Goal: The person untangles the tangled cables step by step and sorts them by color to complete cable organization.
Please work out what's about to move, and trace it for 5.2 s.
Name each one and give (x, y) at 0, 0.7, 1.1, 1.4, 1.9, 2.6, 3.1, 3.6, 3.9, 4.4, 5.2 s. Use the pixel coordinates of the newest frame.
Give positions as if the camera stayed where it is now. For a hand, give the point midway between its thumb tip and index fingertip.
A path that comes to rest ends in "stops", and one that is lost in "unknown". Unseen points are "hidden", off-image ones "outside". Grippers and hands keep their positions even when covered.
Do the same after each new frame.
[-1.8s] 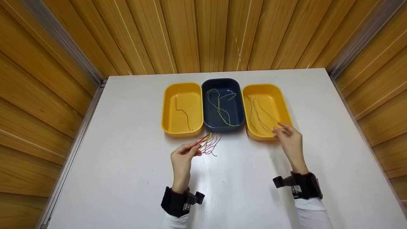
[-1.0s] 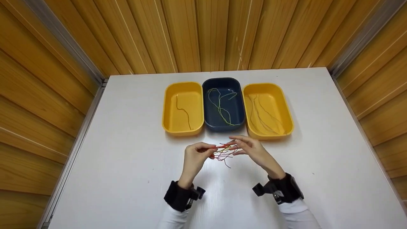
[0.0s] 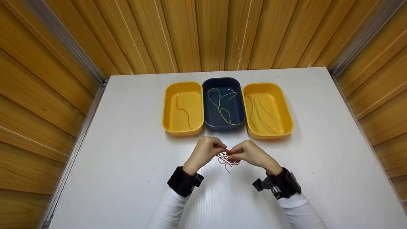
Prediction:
tangled bunch of cables: (227, 157) (234, 143) (233, 145) (232, 147) (239, 144) (246, 138) (262, 134) (266, 138) (261, 142) (260, 146) (258, 147)
red cable: hidden hidden hidden hidden (227, 150) (226, 146) (219, 141) (193, 127) (185, 116) (178, 108) (184, 112)
left hand: (228, 151) (217, 142) (226, 148) (229, 150) (225, 150) (221, 150) (196, 147) (174, 139) (169, 134) (166, 124) (176, 122)
right hand: (231, 161) (237, 147) (237, 148) (235, 150) (240, 148) (245, 139) (264, 137) (267, 141) (263, 145) (262, 148) (259, 150)

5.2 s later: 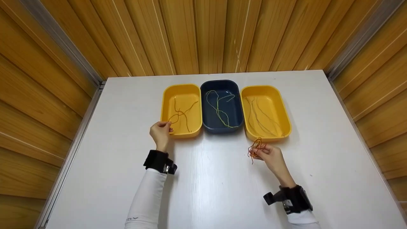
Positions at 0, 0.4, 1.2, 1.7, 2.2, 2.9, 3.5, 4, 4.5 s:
tangled bunch of cables: (256, 149) (255, 148) (248, 146) (242, 147) (241, 147) (244, 148) (254, 147) (266, 142) (264, 144)
red cable: hidden hidden hidden hidden (234, 150) (221, 137) (203, 131) (177, 117) (170, 107)
left hand: (174, 125) (175, 128) (223, 146) (239, 156) (234, 154) (206, 138) (179, 130) (160, 126) (155, 119)
right hand: (257, 152) (256, 151) (248, 149) (244, 150) (243, 152) (248, 154) (256, 152) (268, 147) (265, 149)

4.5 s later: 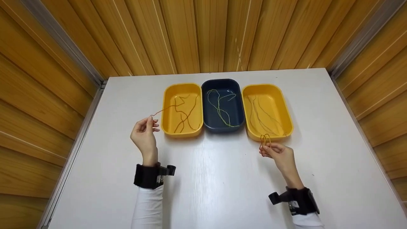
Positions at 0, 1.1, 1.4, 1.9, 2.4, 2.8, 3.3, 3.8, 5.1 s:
tangled bunch of cables: (265, 144) (261, 146) (260, 146) (257, 145) (250, 143) (243, 144) (238, 145) (239, 145) hidden
red cable: (170, 106) (188, 115) (189, 113) stops
red cable: hidden hidden hidden hidden hidden hidden hidden (234, 140) (194, 120)
left hand: (155, 119) (170, 128) (175, 129) (180, 129) (205, 136) (229, 147) (237, 150) (233, 149) (185, 127)
right hand: (267, 149) (263, 151) (263, 151) (260, 150) (252, 149) (245, 150) (242, 151) (242, 151) (253, 151)

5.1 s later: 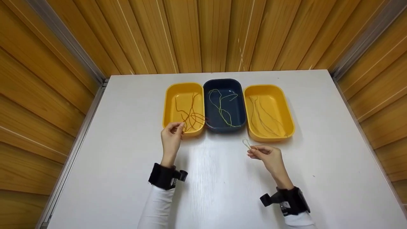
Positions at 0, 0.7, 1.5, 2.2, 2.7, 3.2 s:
red cable: (196, 119) (184, 114) (184, 120) stops
yellow-green cable: (248, 146) (250, 146) (249, 146) (248, 145) (247, 146) (239, 127)
left hand: (186, 126) (175, 122) (180, 121) (188, 123) (204, 142) (207, 150)
right hand: (254, 151) (256, 150) (256, 150) (255, 150) (254, 151) (246, 133)

